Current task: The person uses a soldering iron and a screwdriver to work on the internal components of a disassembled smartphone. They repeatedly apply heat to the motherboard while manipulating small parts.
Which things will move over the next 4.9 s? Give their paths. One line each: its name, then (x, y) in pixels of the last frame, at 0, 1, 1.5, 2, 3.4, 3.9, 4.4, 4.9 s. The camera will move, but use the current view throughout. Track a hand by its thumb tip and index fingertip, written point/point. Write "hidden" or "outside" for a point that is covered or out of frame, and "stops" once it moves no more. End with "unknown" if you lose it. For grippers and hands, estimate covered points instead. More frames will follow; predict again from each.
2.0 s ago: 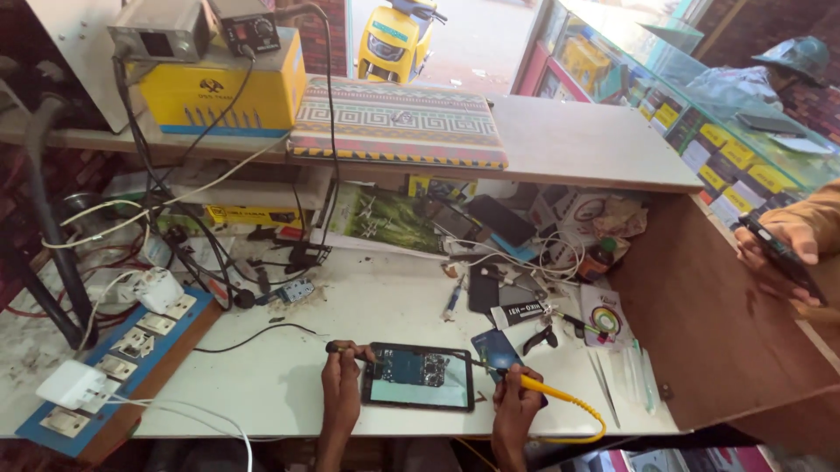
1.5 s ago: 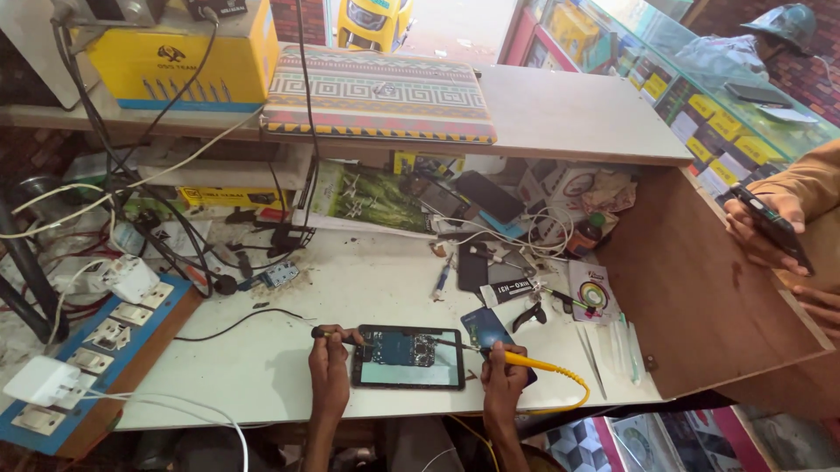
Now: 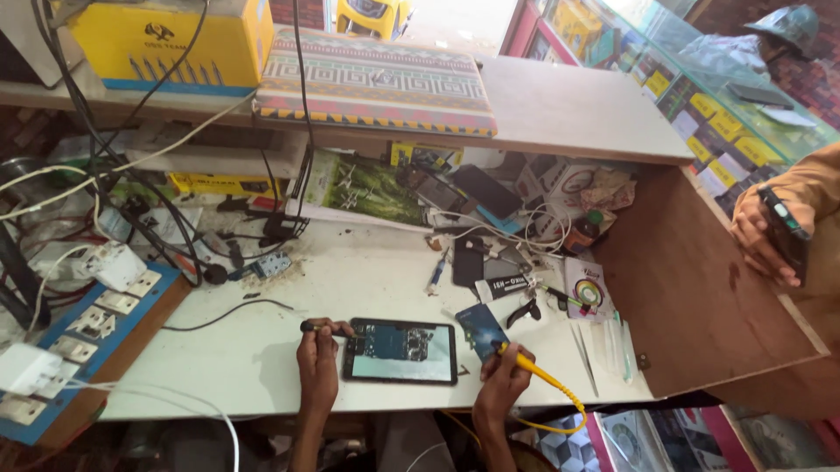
yellow soldering iron: (520, 359) (525, 347) (513, 353) (507, 354) (509, 352) (505, 353) (504, 356) (498, 355)
left hand: (327, 325)/(336, 332) (308, 315)/(326, 314) (318, 316)/(333, 314) (325, 319)/(339, 321) stops
right hand: (515, 345)/(506, 348) (531, 335)/(515, 338) (507, 339)/(500, 347) (501, 341)/(496, 350) (501, 337)/(498, 348) (501, 340)/(497, 350) (493, 341)/(488, 352) (489, 338)/(487, 344)

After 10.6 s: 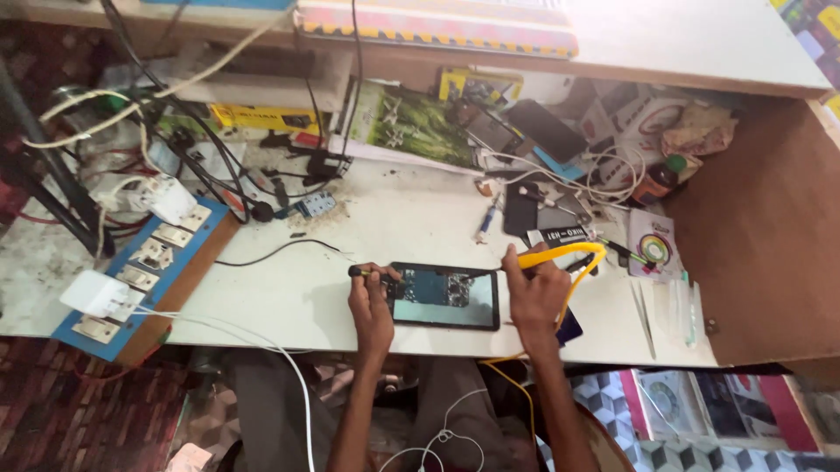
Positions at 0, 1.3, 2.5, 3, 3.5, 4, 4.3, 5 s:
yellow soldering iron: (528, 261) (543, 285) (497, 308) (495, 306) (458, 274) (441, 255) (438, 258) (447, 269)
black and yellow screwdriver: (371, 274) (362, 274) (366, 277) (366, 275) (361, 279) (360, 277) (361, 270) (353, 269)
left hand: (372, 270)/(383, 271) (362, 268)/(374, 269) (365, 272)/(375, 274) (365, 271)/(375, 272) (364, 274)/(372, 275) (363, 270)/(373, 270) (363, 266)/(371, 266) (346, 263)/(363, 267)
right hand: (507, 248)/(519, 261) (529, 273)/(528, 282) (488, 297)/(477, 300) (484, 295)/(475, 299) (442, 266)/(452, 275) (421, 260)/(425, 254) (426, 269)/(425, 254) (438, 285)/(433, 267)

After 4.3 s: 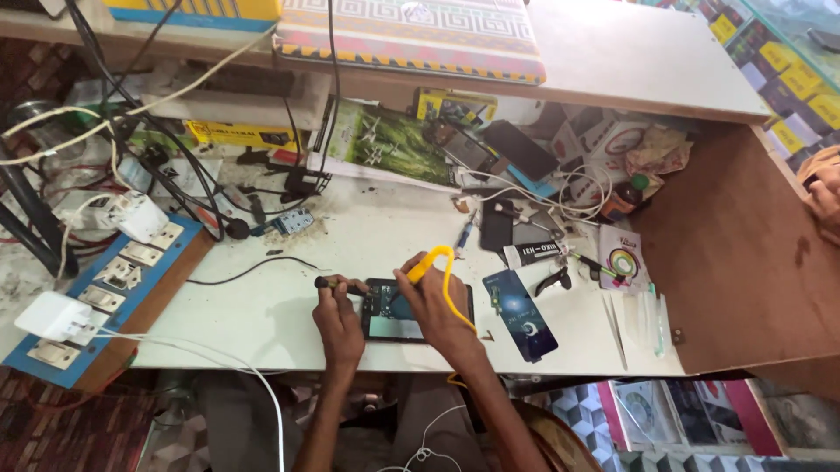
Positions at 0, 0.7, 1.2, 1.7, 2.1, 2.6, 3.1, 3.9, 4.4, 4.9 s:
yellow soldering iron: (416, 273) (425, 283) (443, 292) (492, 305) (478, 309) (474, 309) (477, 308) (477, 308) (432, 271) (461, 282)
left hand: (341, 282)/(349, 282) (324, 279)/(341, 283) (333, 282)/(347, 284) (334, 282)/(345, 282) (323, 279)/(339, 280) (336, 277)/(349, 280) (341, 273)/(352, 277) (349, 276)/(361, 281) stops
right hand: (405, 284)/(404, 269) (416, 300)/(411, 282) (429, 288)/(434, 294) (481, 297)/(473, 298) (468, 300)/(463, 305) (463, 299)/(457, 305) (464, 297)/(459, 306) (464, 297)/(462, 305) (428, 277)/(423, 266) (439, 274)/(442, 281)

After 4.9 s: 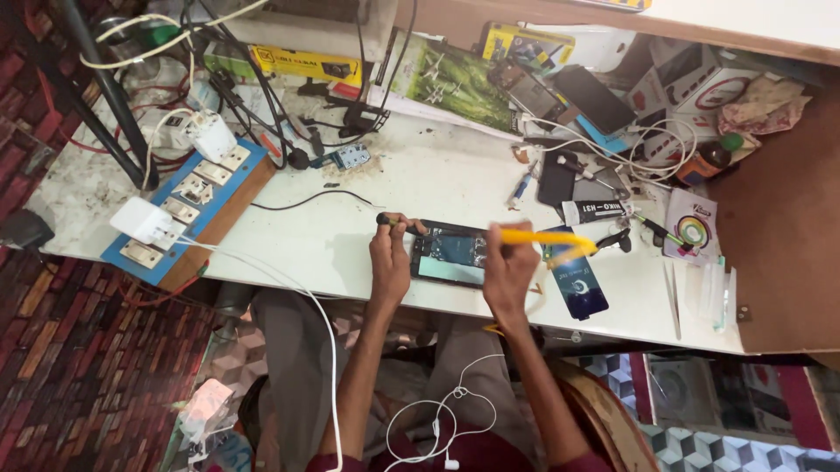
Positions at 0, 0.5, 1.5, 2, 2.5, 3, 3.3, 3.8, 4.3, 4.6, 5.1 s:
yellow soldering iron: (512, 236) (527, 266) (524, 266) (518, 269) (512, 270) (511, 268) (508, 269) (566, 277) (583, 288) (583, 283) (572, 276)
right hand: (490, 226)/(492, 233) (517, 253)/(512, 261) (511, 253)/(503, 264) (502, 257)/(501, 262) (498, 256)/(496, 261) (497, 254)/(496, 262) (493, 257)/(492, 262) (560, 266)/(554, 262) (581, 271)/(567, 278) (576, 265)/(566, 273) (562, 261)/(555, 271)

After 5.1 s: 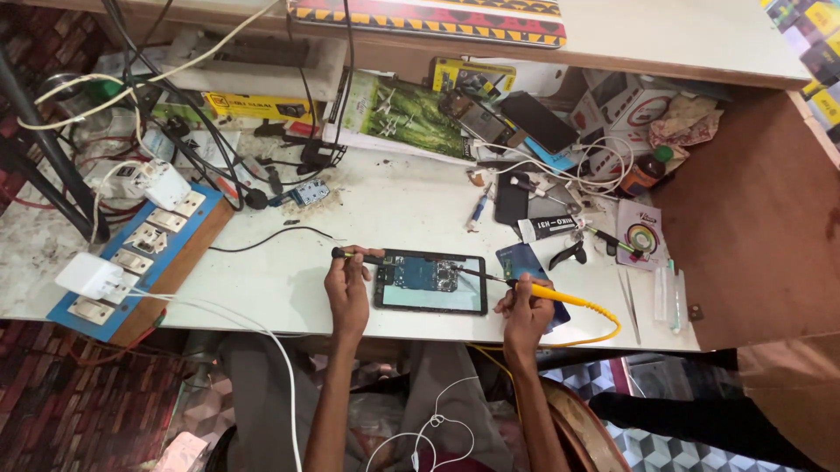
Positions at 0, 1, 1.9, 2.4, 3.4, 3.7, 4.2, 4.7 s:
yellow soldering iron: (537, 290) (513, 278) (505, 241) (499, 266) (519, 275) (535, 292) stops
right hand: (526, 276)/(521, 285) (497, 265)/(503, 274) (484, 234)/(493, 245) (480, 254)/(493, 267) (501, 263)/(507, 276) (525, 280)/(519, 285) (526, 278)/(518, 290) (527, 283)/(520, 293)

